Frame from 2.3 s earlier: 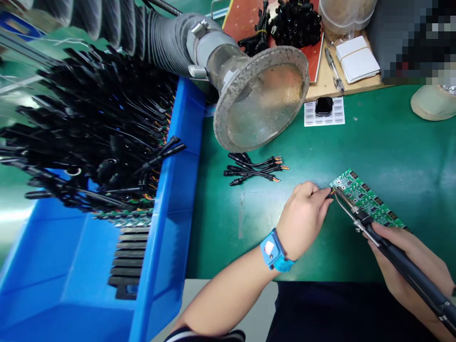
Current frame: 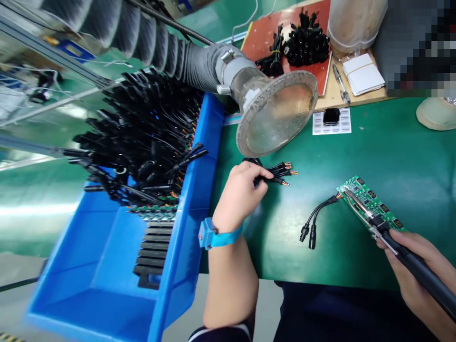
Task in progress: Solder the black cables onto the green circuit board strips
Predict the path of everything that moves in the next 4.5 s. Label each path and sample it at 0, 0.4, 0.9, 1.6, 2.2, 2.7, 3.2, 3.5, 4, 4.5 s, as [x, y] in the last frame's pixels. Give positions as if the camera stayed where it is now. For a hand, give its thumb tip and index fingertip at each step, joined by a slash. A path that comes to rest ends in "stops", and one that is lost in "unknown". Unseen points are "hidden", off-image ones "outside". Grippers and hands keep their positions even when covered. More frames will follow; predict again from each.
soldering iron: [405, 256] [412, 251] [419, 236] [410, 236] [413, 241] [422, 278] [416, 278] stops
green circuit board strip: [370, 203] [371, 212] [371, 214] [369, 210] [369, 209] [374, 209] stops
black two-plug cable: [271, 173] [267, 171] [348, 244] [339, 244] [337, 235] [337, 214] [339, 214] stops
left hand: [264, 182]/[276, 177] [271, 173]/[276, 168] [375, 237]/[360, 238] [370, 238]/[368, 238] [358, 220]/[356, 225] [343, 219]/[344, 212] [346, 220]/[346, 213] stops
right hand: [387, 254]/[388, 237] [390, 249]/[396, 232] [380, 220]/[387, 197] [370, 228]/[378, 207] [379, 227]/[391, 212] [407, 277]/[409, 264] [399, 275]/[393, 263] [399, 274]/[391, 263] [399, 275]/[393, 265] [400, 273]/[393, 259]

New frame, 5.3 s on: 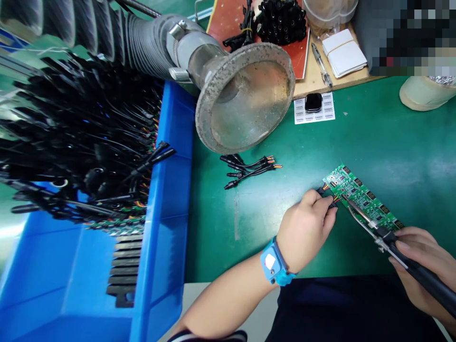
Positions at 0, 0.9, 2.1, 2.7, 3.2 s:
right hand: [391, 261]/[387, 250] [385, 258]/[376, 248] [383, 256]/[373, 245] [386, 253]/[374, 242] [380, 256]/[371, 243]

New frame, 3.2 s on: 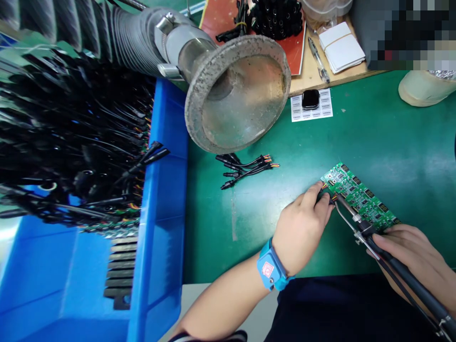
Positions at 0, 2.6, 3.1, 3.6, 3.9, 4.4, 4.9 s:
soldering iron: [394, 258] hidden hidden hidden [413, 231] [401, 225] [406, 221]
green circuit board strip: [358, 197] [358, 197] [358, 197] [354, 200] [351, 202] [346, 198] [347, 195]
black two-plug cable: [329, 201] [289, 199] stops
black two-plug cable: hidden [237, 148] [227, 162] [310, 198] [316, 242] [324, 242] [334, 234]
left hand: [332, 208]/[328, 197] [244, 152]/[246, 140] [233, 156]/[226, 133] [322, 194]/[321, 189] [348, 223]/[355, 228] [363, 234]/[356, 233] [355, 225]/[349, 218]

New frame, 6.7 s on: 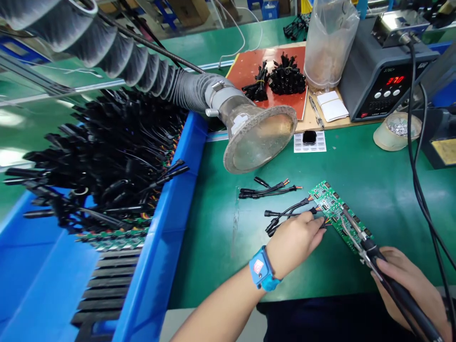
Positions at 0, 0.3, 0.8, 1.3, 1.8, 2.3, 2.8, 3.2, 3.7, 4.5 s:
soldering iron: [385, 271] [378, 281] [376, 283] [382, 281] [378, 284] [378, 284] [384, 281] [377, 282] stops
right hand: [376, 273]/[371, 263] [369, 281]/[362, 267] [367, 280]/[359, 266] [371, 280]/[362, 268] [366, 281]/[358, 263] [367, 281]/[358, 266] [375, 278]/[369, 264] [370, 280]/[361, 262] stops

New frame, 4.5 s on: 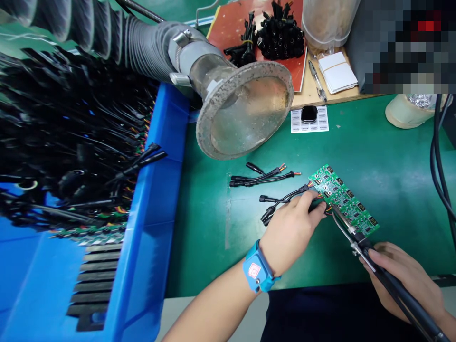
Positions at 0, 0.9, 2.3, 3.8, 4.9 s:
soldering iron: [381, 274] [389, 258] [380, 259] [384, 258] [388, 254]
green circuit board strip: [344, 200] [334, 193] stops
black two-plug cable: [321, 208] [313, 201] [313, 203] [311, 206] [314, 203]
left hand: [324, 216]/[323, 204] [315, 207]/[314, 198] [317, 206]/[314, 201] [319, 208]/[322, 200] [319, 209]/[322, 201]
right hand: [369, 269]/[363, 255] [378, 258]/[373, 247] [369, 260]/[361, 247] [370, 260]/[366, 247] [372, 257]/[374, 246]

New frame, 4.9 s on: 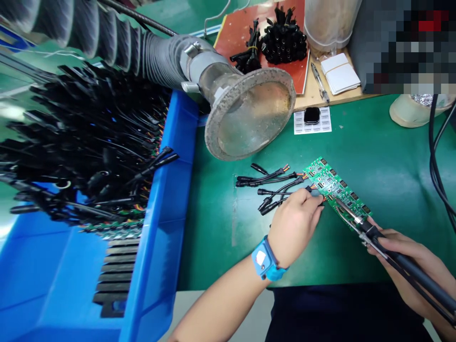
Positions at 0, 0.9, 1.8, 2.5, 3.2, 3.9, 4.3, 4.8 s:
soldering iron: [392, 255] [408, 254] [391, 232] [391, 230] [364, 230] [402, 276] [399, 280] [393, 280]
black two-plug cable: [318, 202] hidden [288, 217] stops
black two-plug cable: [269, 176] [316, 200] [321, 226] [326, 227] [336, 226] [324, 224] [324, 220] [326, 220]
black two-plug cable: [271, 181] [321, 197] [307, 274] stops
left hand: [322, 209]/[325, 201] [315, 204]/[317, 191] [352, 231]/[347, 224] [352, 234]/[352, 230] [342, 231]/[350, 225] [333, 227]/[334, 220] [331, 222]/[332, 214] [331, 223]/[330, 216]
right hand: [377, 258]/[377, 246] [387, 247]/[390, 236] [352, 223]/[360, 199] [352, 226]/[362, 201] [346, 226]/[341, 210] [388, 269]/[385, 260] [388, 272]/[381, 263] [380, 271]/[369, 262]

